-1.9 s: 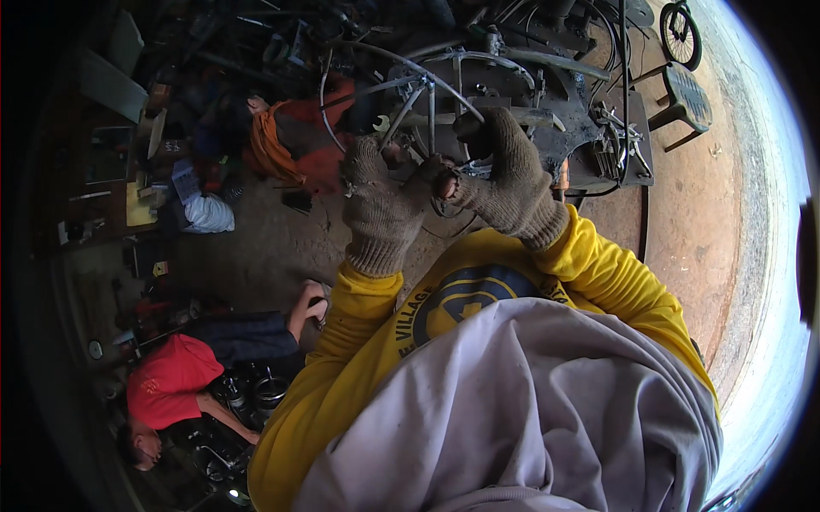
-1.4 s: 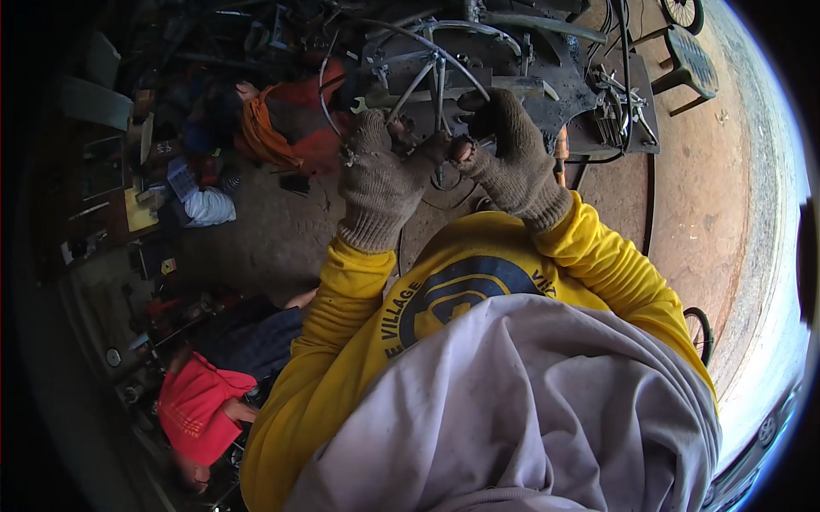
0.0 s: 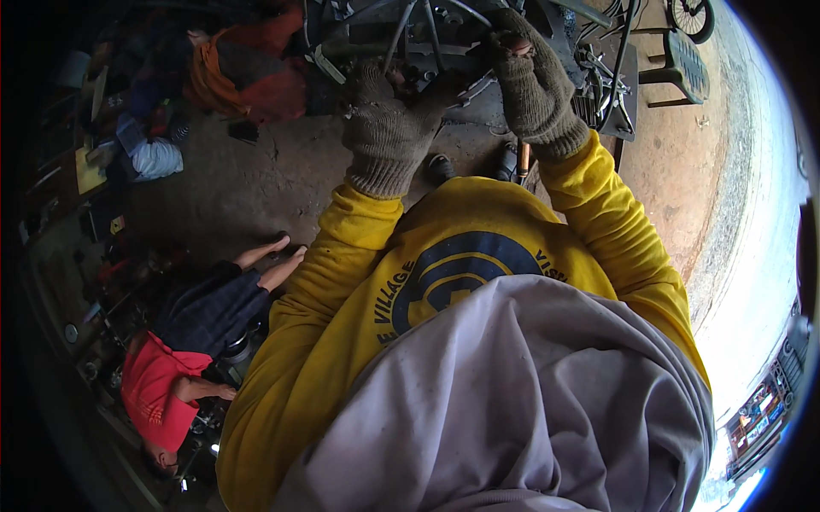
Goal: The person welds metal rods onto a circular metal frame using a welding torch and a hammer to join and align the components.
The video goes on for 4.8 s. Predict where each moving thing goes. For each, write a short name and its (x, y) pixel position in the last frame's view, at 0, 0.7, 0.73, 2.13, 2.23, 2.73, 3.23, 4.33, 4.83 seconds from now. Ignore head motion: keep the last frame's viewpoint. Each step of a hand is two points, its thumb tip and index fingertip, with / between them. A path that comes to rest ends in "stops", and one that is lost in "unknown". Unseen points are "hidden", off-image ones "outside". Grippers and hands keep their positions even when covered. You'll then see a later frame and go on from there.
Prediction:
circular metal frame with rods: (413, 38) (403, 25) (404, 25) (397, 20) (432, 24) (525, 34) (570, 58) (555, 69) (543, 69)
left hand: (464, 84)/(401, 82) (444, 69)/(406, 56) (447, 73)/(410, 59) (437, 69)/(384, 49) (464, 78)/(414, 57) (562, 138)/(520, 83) (607, 172)/(588, 115) (591, 141)/(554, 101) (581, 137)/(552, 104)
right hand: (504, 50)/(493, 9) (479, 17)/outside (483, 17)/outside (489, 34)/outside (549, 34)/(499, 7) (656, 142)/(587, 76) (671, 168)/(637, 121) (639, 116)/(614, 87) (595, 111)/(595, 85)

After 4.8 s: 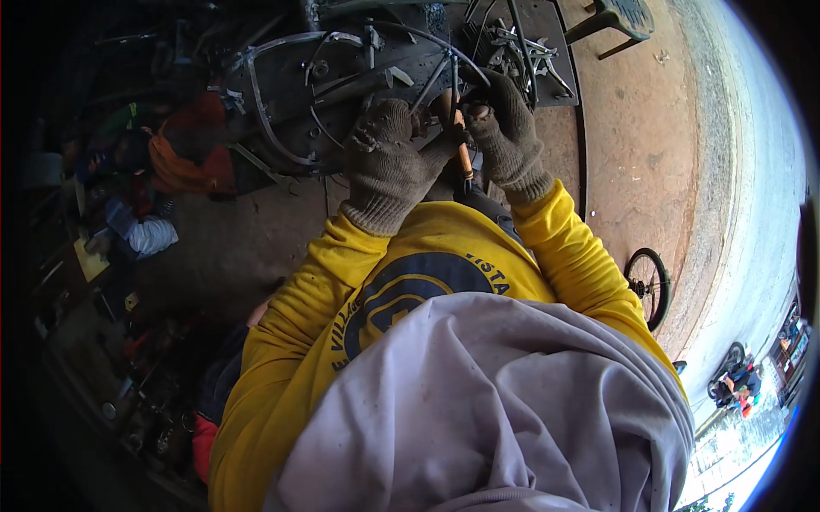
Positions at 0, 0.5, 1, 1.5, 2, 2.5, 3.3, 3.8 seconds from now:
circular metal frame with rods: (400, 87) (393, 91) (393, 100) (396, 94) (397, 96) (397, 100) stops
left hand: (467, 139)/(424, 118) (445, 133)/(408, 110) (449, 140)/(402, 101) (436, 129)/(410, 127) (439, 131)/(409, 130) (447, 125)/(405, 135) (436, 132)/(398, 142) (434, 133)/(399, 123)
right hand: (465, 109)/(472, 74) (455, 111)/(462, 74) (463, 129)/(456, 94) (476, 118)/(446, 91) (489, 114)/(458, 83) (571, 123)/(546, 107) (548, 207)/(549, 207) (548, 183)/(551, 186)

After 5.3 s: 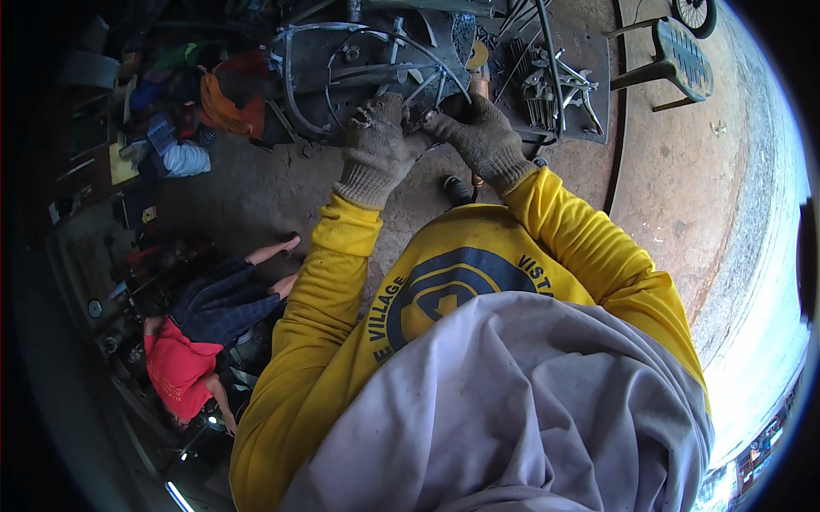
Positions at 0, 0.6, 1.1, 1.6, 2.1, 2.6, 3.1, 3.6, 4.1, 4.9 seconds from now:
circular metal frame with rods: (398, 87) (401, 84) (386, 69) (401, 84) (403, 91) stops
welding torch (electrode holder with rod): hidden hidden hidden (634, 1) (656, 205) (621, 226) (615, 240) stops
left hand: (427, 133)/(408, 92) (446, 137)/(419, 89) (448, 128)/(419, 104) (463, 131)/(422, 110) (448, 128)/(410, 110) (439, 129)/(403, 119) (438, 131)/(403, 119) (442, 132)/(402, 120) (433, 128)/(405, 110) (440, 134)/(422, 105)
right hand: (423, 125)/(450, 103) (554, 65)/(566, 48) unknown

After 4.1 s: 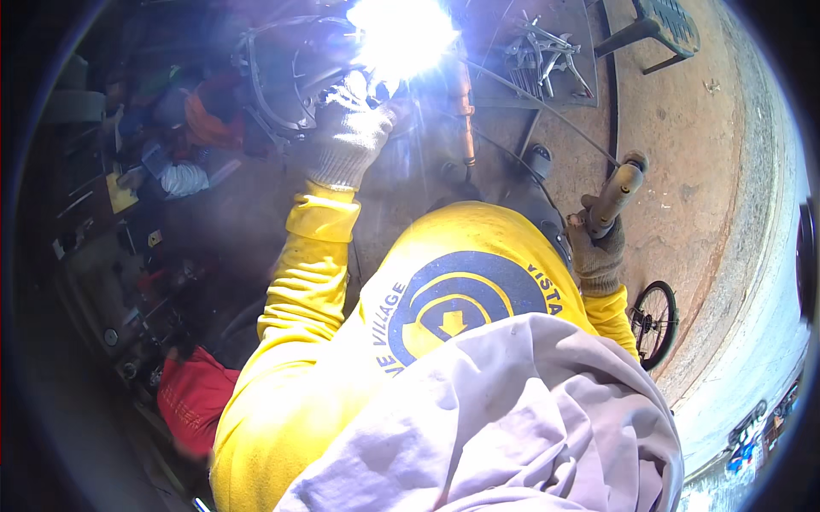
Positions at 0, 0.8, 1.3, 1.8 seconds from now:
left hand: (405, 103)/(375, 89) (414, 109)/(390, 81) (406, 102)/(369, 96) (388, 96)/(380, 76)

